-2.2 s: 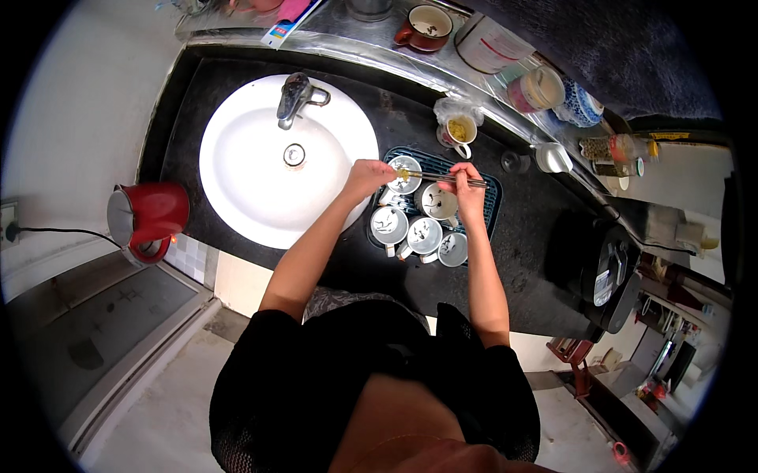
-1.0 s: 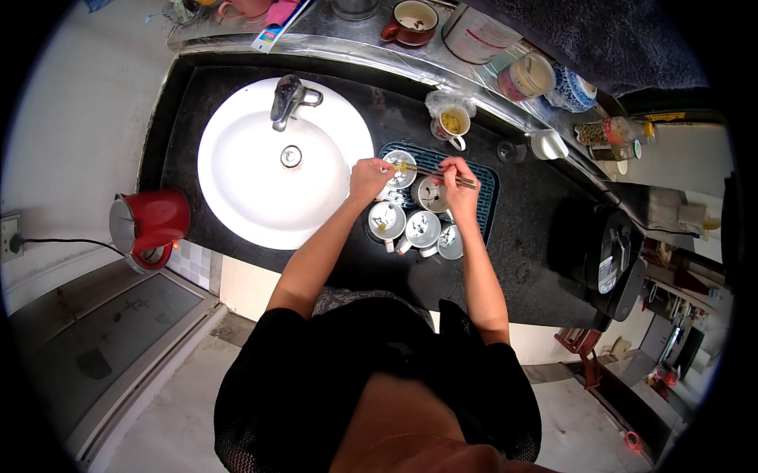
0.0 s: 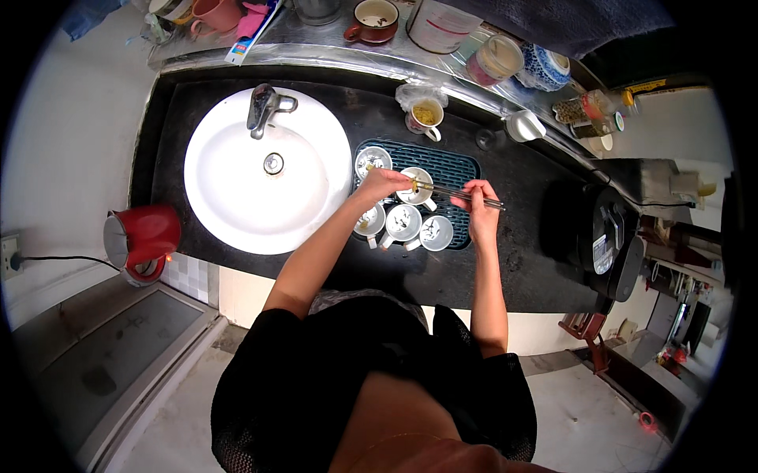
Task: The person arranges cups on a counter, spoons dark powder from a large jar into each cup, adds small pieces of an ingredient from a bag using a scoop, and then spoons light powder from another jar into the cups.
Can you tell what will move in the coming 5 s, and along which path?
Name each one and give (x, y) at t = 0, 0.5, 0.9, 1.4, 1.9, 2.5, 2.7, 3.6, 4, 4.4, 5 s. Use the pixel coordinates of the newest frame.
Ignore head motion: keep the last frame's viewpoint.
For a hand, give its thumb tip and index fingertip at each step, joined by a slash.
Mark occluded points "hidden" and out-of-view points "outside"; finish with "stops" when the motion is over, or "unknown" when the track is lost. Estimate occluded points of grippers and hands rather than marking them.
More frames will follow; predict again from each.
pair of metal chopsticks: (458, 194) (460, 195) (456, 194) (482, 168) (415, 160) (413, 162) (415, 163) (441, 104) (458, 111) (467, 114) (487, 224)
left hand: (411, 185)/(409, 182) (411, 185)/(406, 184) (409, 183)/(406, 180) (371, 169)/(369, 165) (372, 166)/(372, 168) (366, 165)/(365, 166) (359, 162)/(359, 163) (403, 232)/(404, 230) (393, 219)/(388, 217) (384, 206)/(381, 206) (370, 216)/(370, 218)
right hand: (475, 185)/(466, 185) (476, 186)/(467, 185) (468, 182)/(460, 183) (473, 153)/(464, 157) (415, 147)/(411, 157) (417, 147)/(413, 159) (416, 148)/(413, 160) (438, 100)/(439, 105) (463, 98)/(455, 107) (474, 102)/(463, 110) (494, 211)/(487, 221)

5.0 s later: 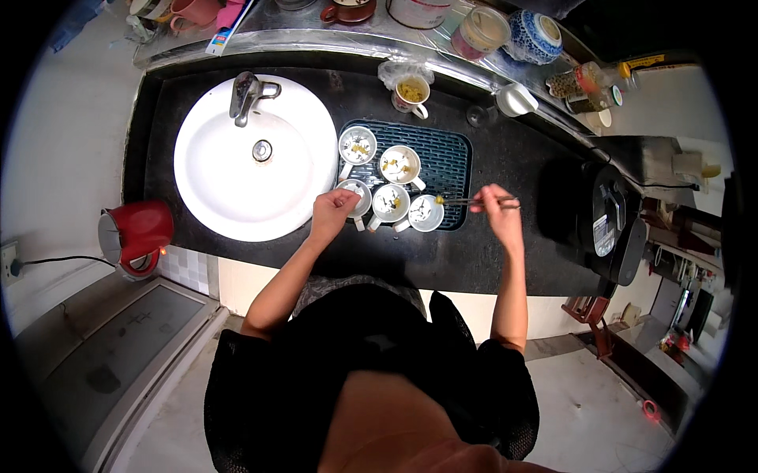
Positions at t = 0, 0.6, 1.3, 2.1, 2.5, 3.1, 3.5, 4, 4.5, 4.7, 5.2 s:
pair of metal chopsticks: (477, 202) (446, 92) (452, 92) (437, 209) (433, 213) (438, 216) (434, 216) (432, 210) (438, 189) (445, 177) (439, 174)
left hand: (357, 198)/(357, 200) (340, 202)/(340, 206) (336, 198)/(338, 202) (385, 211)/(380, 205) (385, 206)/(381, 202) (381, 206)/(380, 207) (381, 206)/(380, 206) (373, 198)/(373, 198) (386, 174)/(383, 175) (390, 163)/(389, 163) (391, 161)/(387, 162)
right hand: (484, 188)/(478, 199) (446, 81)/(441, 90) (466, 82)/(455, 88) (452, 196)/(440, 206) (445, 200)/(434, 209) (448, 206)/(438, 212) (446, 203)/(434, 212) (444, 199)/(434, 208) (446, 179)/(438, 186) (451, 165)/(442, 171) (449, 162)/(440, 170)

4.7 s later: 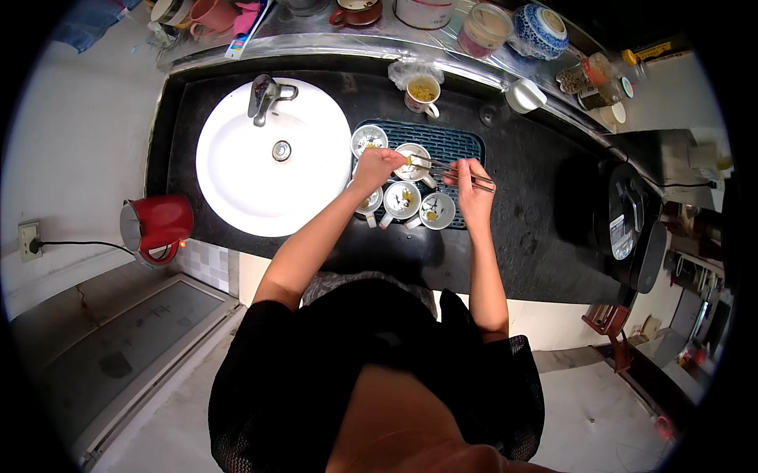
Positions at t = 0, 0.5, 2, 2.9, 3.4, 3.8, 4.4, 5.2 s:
pair of metal chopsticks: (452, 173) (448, 171) (458, 160) (447, 105) (448, 99) stops
clear jar of light brown powder: (484, 31) (484, 31) (484, 31) (484, 31) (484, 31) (482, 32) (419, 190) (420, 301)
round translucent jar lid: (490, 24) (490, 24) (490, 24) (490, 24) (490, 24) (490, 22) (432, 188) (433, 311)
left hand: (403, 161)/(402, 162) (404, 159)/(400, 161) (368, 164)/(365, 163) (362, 205)/(362, 202) (365, 199)/(364, 197) (361, 197)/(362, 195) (416, 223)/(391, 167) (387, 323)/(436, 283)
right hand: (460, 161)/(451, 168) (459, 158)/(450, 168) (474, 145)/(464, 157) (441, 102)/(447, 110) (449, 92)/(463, 103) (471, 32)/(514, 12) (416, 216)/(449, 159) (450, 332)/(419, 311)

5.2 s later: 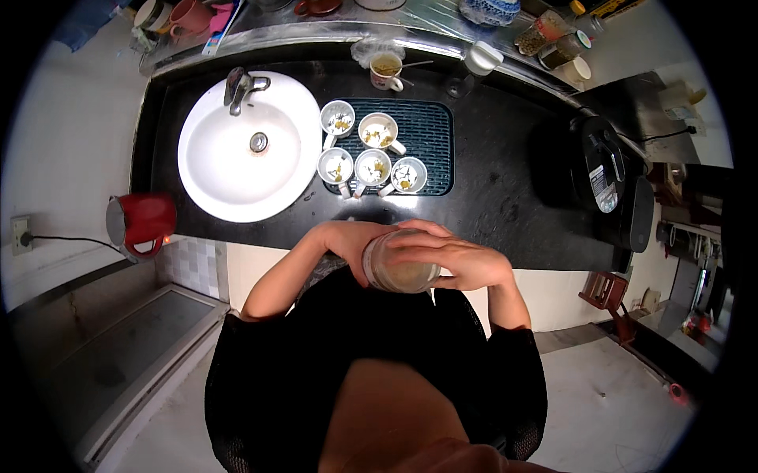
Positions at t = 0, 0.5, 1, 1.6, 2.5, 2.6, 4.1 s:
clear jar of light brown powder: (397, 260) (350, 213) (317, 188) (309, 177) (309, 184) (309, 185) (310, 145)
round translucent jar lid: (407, 261) (443, 227) stops
small dark spoon: hidden (345, 205) (307, 183) (306, 174) (318, 185) (319, 186) (315, 135)
left hand: (365, 286)/(412, 242) (348, 243)/(344, 185) (323, 213)/(298, 164) (315, 203)/(290, 155) (314, 210)/(294, 161) (314, 210)/(294, 162) (310, 170)/(296, 127)
right hand: (432, 288)/(393, 261) (428, 240)/(455, 212) (337, 186)/(328, 173) (322, 178)/(318, 169) (336, 177)/(330, 175) (335, 180)/(329, 178) (330, 130)/(327, 129)

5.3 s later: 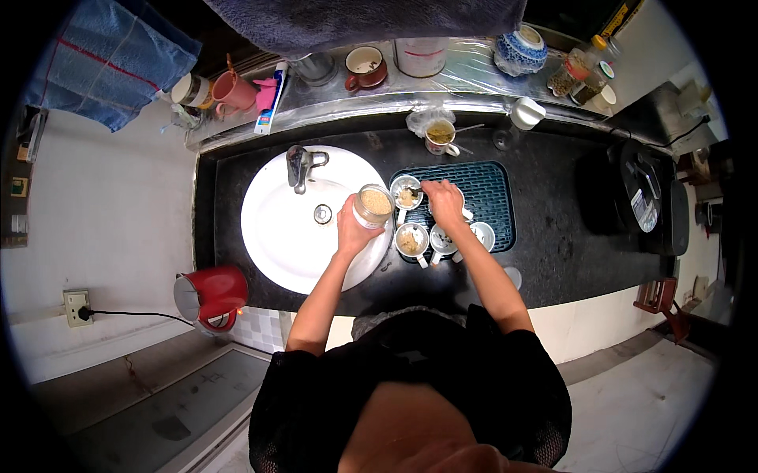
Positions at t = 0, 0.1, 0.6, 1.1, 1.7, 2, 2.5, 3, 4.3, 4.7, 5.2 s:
clear jar of light brown powder: (372, 206) (375, 208) (398, 207) (403, 207) (401, 201) (395, 208) (409, 228) (412, 231) (443, 240) (436, 236) (420, 256)
small dark spoon: (418, 190) (417, 186) (415, 206) (418, 207) (460, 194) (459, 196) (429, 223) (446, 227) (460, 238) (495, 238) (468, 245)
left hand: (382, 230)/(359, 195) (384, 231)/(363, 196) (402, 233)/(386, 190) (406, 234)/(391, 191) (404, 227)/(388, 185) (398, 234)/(381, 193) (414, 252)/(399, 210) (415, 255)/(400, 213) (439, 265)/(437, 219) (435, 263)/(430, 216) (423, 283)/(410, 236)
right hand: (429, 186)/(426, 182) (430, 186)/(428, 182) (431, 198)/(424, 199) (434, 200)/(428, 202) (475, 192)/(468, 191) (471, 198)/(469, 194) (443, 218)/(437, 218) (467, 223)/(459, 223) (478, 233)/(471, 233) (511, 237)/(504, 236) (486, 249)/(484, 242)

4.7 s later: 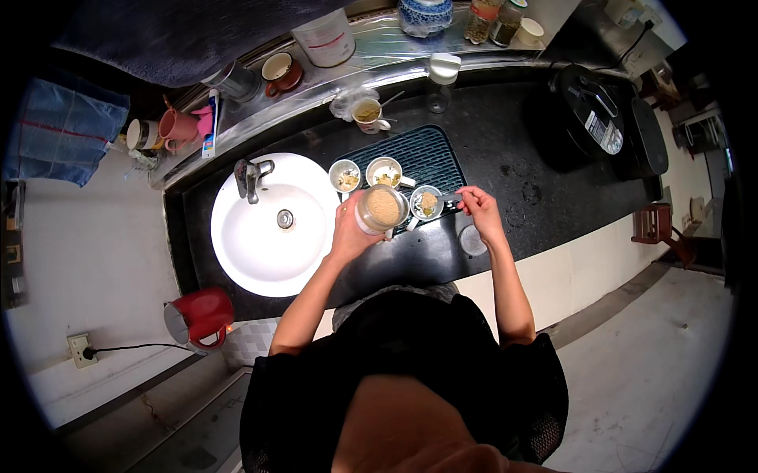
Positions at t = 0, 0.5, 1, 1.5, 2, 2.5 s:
clear jar of light brown powder: (380, 209) (370, 233) (395, 241) (404, 240) (431, 251) (385, 186)
round translucent jar lid: (473, 240) (473, 240) (473, 240) (473, 242) (441, 252) (387, 178)
small dark spoon: (445, 199) (410, 210) (403, 240) (404, 239) hidden hidden
left hand: (386, 236)/(369, 192) (380, 260)/(354, 216) (401, 268)/(382, 221) (413, 269)/(390, 221) (432, 285)/(437, 230) (411, 205)/(362, 169)
right hand: (461, 194)/(455, 194) (430, 210)/(426, 204) (419, 236)/(415, 228) (460, 256)/(466, 224) (458, 272)/(423, 250) (397, 197)/(364, 160)

